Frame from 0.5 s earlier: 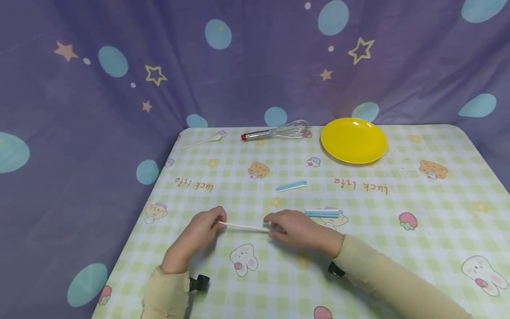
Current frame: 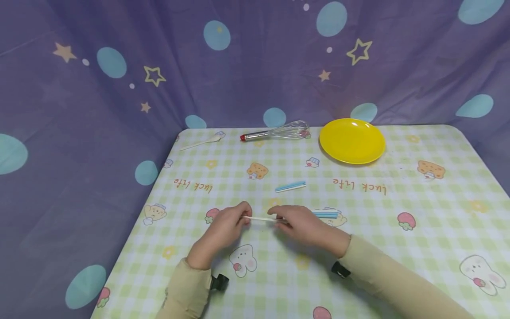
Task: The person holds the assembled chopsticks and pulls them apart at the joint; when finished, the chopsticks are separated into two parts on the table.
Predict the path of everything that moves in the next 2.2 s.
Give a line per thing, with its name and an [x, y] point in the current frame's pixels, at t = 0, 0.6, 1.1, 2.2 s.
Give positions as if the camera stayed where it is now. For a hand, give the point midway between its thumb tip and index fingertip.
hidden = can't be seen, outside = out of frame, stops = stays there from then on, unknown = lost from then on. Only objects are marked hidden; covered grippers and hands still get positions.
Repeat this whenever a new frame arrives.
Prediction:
white chopstick half: [253, 218] [279, 211] [287, 211] [289, 190]
white chopstick half: [275, 221] [294, 212] [300, 211] [315, 202]
left hand: [245, 219] [277, 213] [288, 213] [282, 191]
right hand: [265, 219] [282, 214] [291, 213] [312, 202]

